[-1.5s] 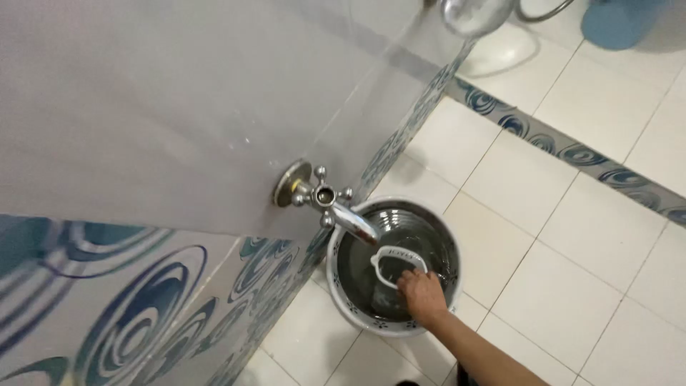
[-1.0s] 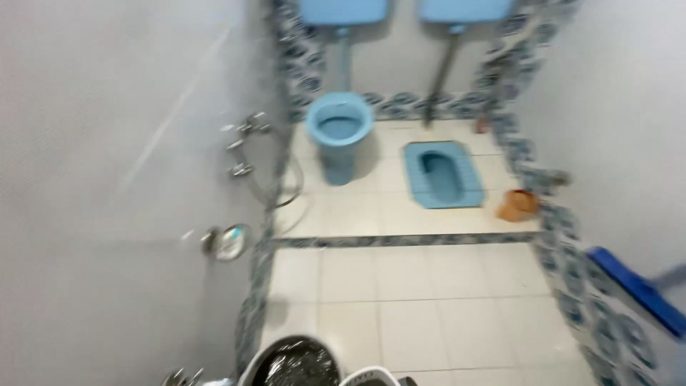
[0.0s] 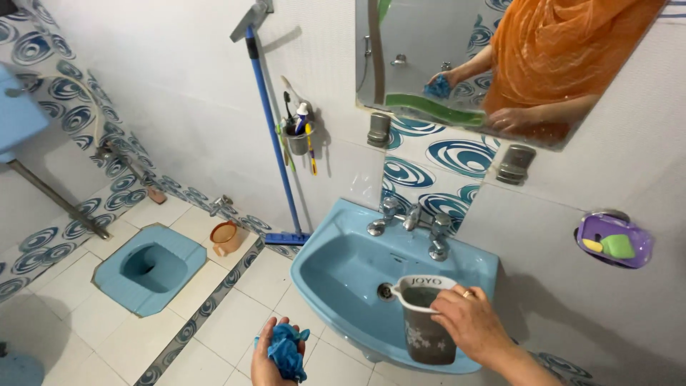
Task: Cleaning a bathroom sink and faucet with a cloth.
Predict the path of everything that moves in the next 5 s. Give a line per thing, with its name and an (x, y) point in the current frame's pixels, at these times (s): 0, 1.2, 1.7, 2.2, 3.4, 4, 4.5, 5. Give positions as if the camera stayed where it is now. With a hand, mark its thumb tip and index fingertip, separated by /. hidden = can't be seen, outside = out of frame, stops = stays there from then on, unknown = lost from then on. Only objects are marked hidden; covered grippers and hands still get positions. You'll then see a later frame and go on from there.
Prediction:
grey plastic mug with white rim: (427, 320) (382, 321) (336, 274) (277, 343) outside outside hidden hidden
blue cleaning cloth: (285, 351) (316, 256) (251, 292) outside outside outside (423, 323) (463, 262)
left hand: (267, 325)/(272, 319) (309, 235)/(317, 232) (236, 270)/(243, 266) (191, 373)/(199, 367) outside outside (374, 322)/(380, 317) (395, 262)/(403, 266)
right hand: (435, 319)/(432, 309) (388, 326)/(390, 323) (341, 260)/(345, 255) (295, 348)/(294, 349) outside outside (425, 314)/(423, 310) (469, 276)/(471, 252)

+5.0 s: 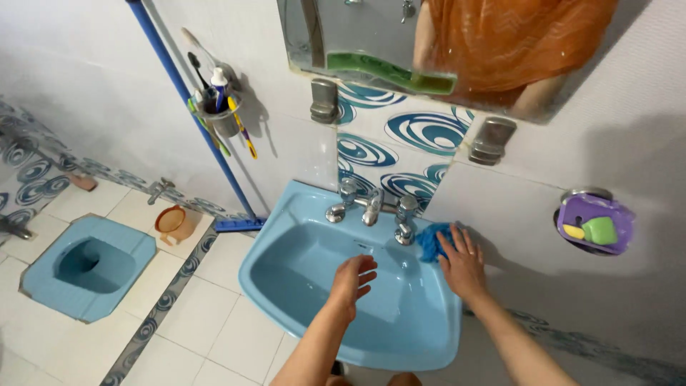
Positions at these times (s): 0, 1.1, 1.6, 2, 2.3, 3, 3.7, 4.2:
blue cleaning cloth: (435, 242) (405, 243) (419, 246) (415, 235) (417, 232) (440, 253) (433, 242) (437, 243)
left hand: (362, 257)/(371, 258) (361, 250)/(368, 255) (358, 252)/(365, 256) (356, 252)/(364, 255) (362, 254)/(368, 256) (363, 255)/(372, 259) (369, 267)/(376, 270) (385, 264)/(391, 265)
right hand: (441, 256)/(444, 231) (409, 242)/(409, 231) (423, 250)/(419, 237) (418, 244)/(413, 230) (406, 242)/(411, 227) (434, 271)/(433, 252) (431, 257)/(428, 242) (435, 254)/(434, 242)

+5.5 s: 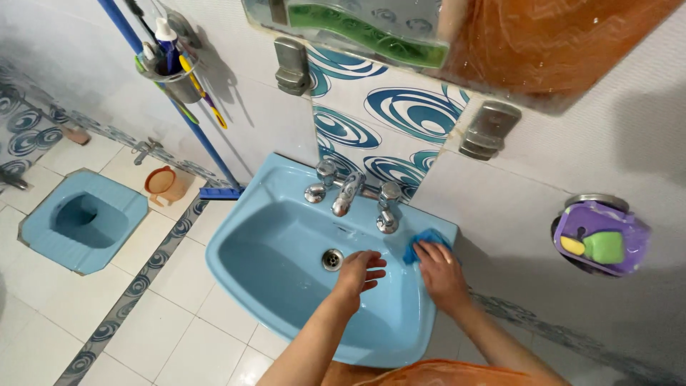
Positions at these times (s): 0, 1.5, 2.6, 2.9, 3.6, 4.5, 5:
blue cleaning cloth: (426, 246) (337, 343) (281, 323) (344, 344) (304, 341) stops
left hand: (370, 253)/(378, 255) (317, 295)/(327, 295) (241, 292)/(254, 288) (234, 290)/(249, 287) (265, 327)/(263, 338) (268, 316)/(262, 330) (227, 311)/(225, 321)
right hand: (421, 265)/(416, 246) (339, 368)/(331, 344) (290, 348)/(280, 319) (343, 367)/(337, 333) (303, 366)/(302, 333) (307, 361)/(304, 327) (306, 365)/(304, 333)

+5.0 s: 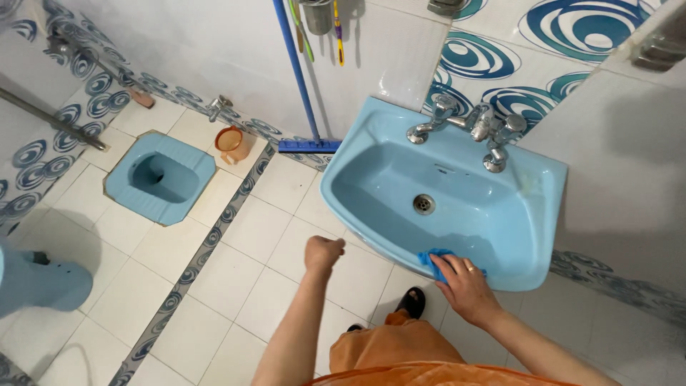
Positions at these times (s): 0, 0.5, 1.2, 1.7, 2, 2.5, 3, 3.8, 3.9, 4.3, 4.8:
blue cleaning cloth: (438, 264) (437, 257) (439, 257) (436, 255) (404, 244) (400, 245) (431, 258) (360, 216) (348, 210) (362, 218) (366, 131)
left hand: (342, 243)/(339, 252) (173, 294)/(176, 266) (234, 282)/(229, 252) (238, 256)/(282, 263) (239, 227)/(309, 223) (314, 194)/(331, 204) (327, 175)/(324, 177) (329, 175)/(331, 175) (326, 174)/(328, 176) (320, 165)/(327, 170) (306, 146)/(310, 155)
right hand: (437, 284)/(433, 256) (438, 277)/(433, 248) (439, 275)/(435, 248) (435, 276)/(431, 248) (406, 266)/(401, 238) (407, 271)/(392, 241) (423, 273)/(423, 250) (351, 233)/(353, 211) (344, 230)/(344, 205) (357, 237)/(359, 214) (355, 143)/(363, 122)

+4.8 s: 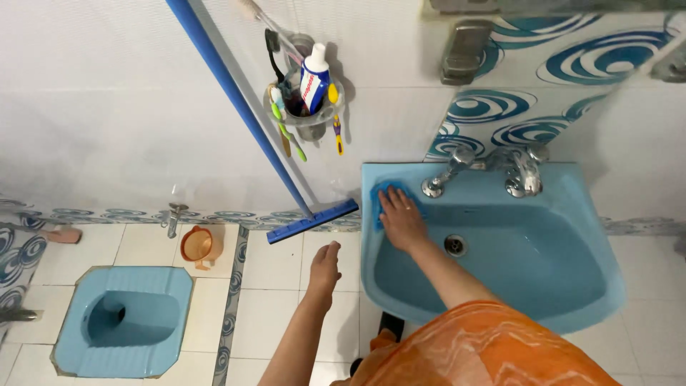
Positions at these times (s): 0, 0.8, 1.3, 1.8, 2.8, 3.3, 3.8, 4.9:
blue cleaning cloth: (388, 199) (406, 169) (383, 171) (370, 182) (405, 169) (366, 172) (390, 162) (406, 168)
left hand: (333, 243)/(334, 244) (340, 206)/(346, 211) (353, 188)/(358, 197) (345, 182)/(348, 183) (341, 183)/(346, 190) (351, 182)/(357, 190) stops
right hand: (382, 216)/(381, 191) (391, 185)/(402, 161) (372, 192)/(369, 164) (366, 197)/(362, 175) (388, 174)/(409, 155) (354, 191)/(355, 164) (390, 176)/(390, 152) (391, 178)/(404, 158)

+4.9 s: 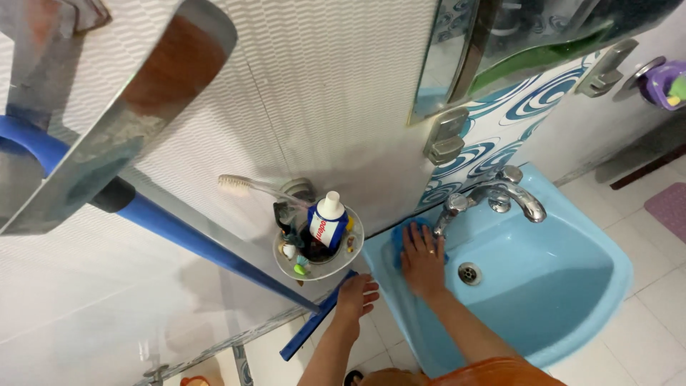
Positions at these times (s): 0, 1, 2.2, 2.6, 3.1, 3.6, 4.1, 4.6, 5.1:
blue cleaning cloth: (413, 237) (403, 236) (382, 270) (387, 280) (403, 300) (398, 301) (401, 287) (388, 267) (390, 270)
left hand: (366, 277)/(373, 279) (369, 283)/(373, 284) (366, 287)/(368, 283) (367, 290)/(370, 289) (363, 286)/(366, 287) (362, 295)/(366, 294) (348, 311)/(353, 311) (357, 319)/(360, 318) (368, 338)/(369, 333)
right hand: (403, 253)/(406, 229) (394, 258)/(398, 230) (383, 295)/(372, 272) (394, 303)/(379, 279) (404, 331)/(393, 299) (404, 329)/(385, 304) (400, 312)/(396, 299) (387, 295)/(386, 293) (400, 305)/(396, 299)

